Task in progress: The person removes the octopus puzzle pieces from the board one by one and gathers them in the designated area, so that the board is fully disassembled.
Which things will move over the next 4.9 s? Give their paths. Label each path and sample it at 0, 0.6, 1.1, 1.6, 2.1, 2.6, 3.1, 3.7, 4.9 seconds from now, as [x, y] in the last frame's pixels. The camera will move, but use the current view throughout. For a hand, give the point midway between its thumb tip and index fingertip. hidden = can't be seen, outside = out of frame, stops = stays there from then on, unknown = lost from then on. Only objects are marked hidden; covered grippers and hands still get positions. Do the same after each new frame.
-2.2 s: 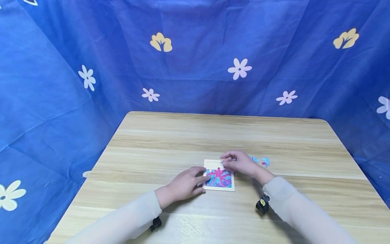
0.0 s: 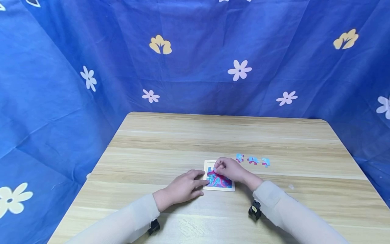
blue puzzle piece with pink tentacle: [212, 173] [219, 165] [231, 165] [239, 168] stops
right hand: [204, 171] [212, 163] [225, 162] [232, 166] [233, 168] [228, 166] [217, 168] [211, 171] [216, 166]

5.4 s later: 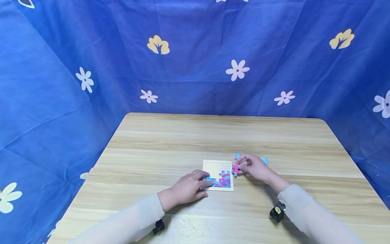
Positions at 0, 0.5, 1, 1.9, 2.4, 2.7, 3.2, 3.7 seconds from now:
mostly pink puzzle piece: [236, 169] [247, 170] [251, 172] [251, 172] hidden hidden hidden hidden
right hand: [228, 165] [239, 167] [243, 169] [242, 167] [226, 165] [220, 167] [217, 170] [215, 172]

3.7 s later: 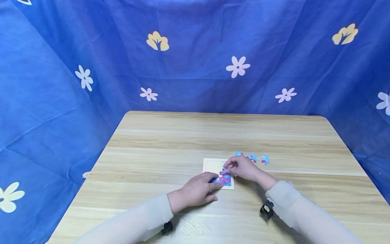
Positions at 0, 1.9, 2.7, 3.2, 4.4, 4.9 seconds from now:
blue and pink striped puzzle piece: [225, 172] [252, 169] [266, 172] [268, 173] hidden [267, 172]
right hand: [215, 171] [242, 165] [255, 170] [257, 170] [234, 168] [217, 172]

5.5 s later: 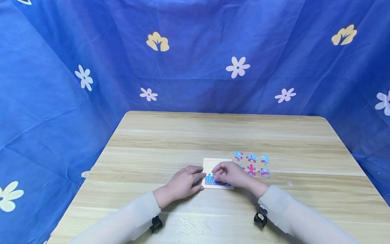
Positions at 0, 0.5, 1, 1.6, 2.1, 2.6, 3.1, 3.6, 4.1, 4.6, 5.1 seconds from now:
turquoise corner puzzle piece: [209, 180] [209, 180] [209, 179] [209, 179] [211, 178] [222, 178] [234, 178] [237, 181] stops
right hand: [204, 177] [202, 178] [201, 178] [202, 176] [203, 174] [214, 174] [226, 174] [229, 177] [231, 177] [220, 174] [210, 176]

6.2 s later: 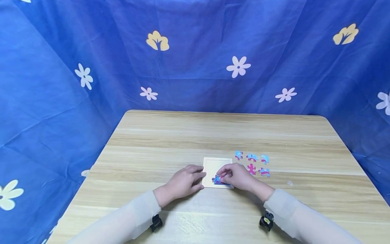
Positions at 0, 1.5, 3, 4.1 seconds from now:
blue and magenta edge puzzle piece: [218, 180] [239, 178] [253, 184] [254, 186]
right hand: [210, 179] [231, 175] [244, 181] [219, 176]

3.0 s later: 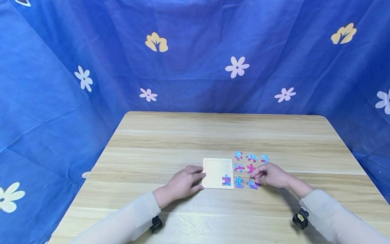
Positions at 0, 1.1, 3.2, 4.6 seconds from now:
pink and blue corner puzzle piece: [227, 181] [227, 181] [244, 177] [268, 186]
right hand: [244, 181] [218, 176] [234, 173] [258, 181]

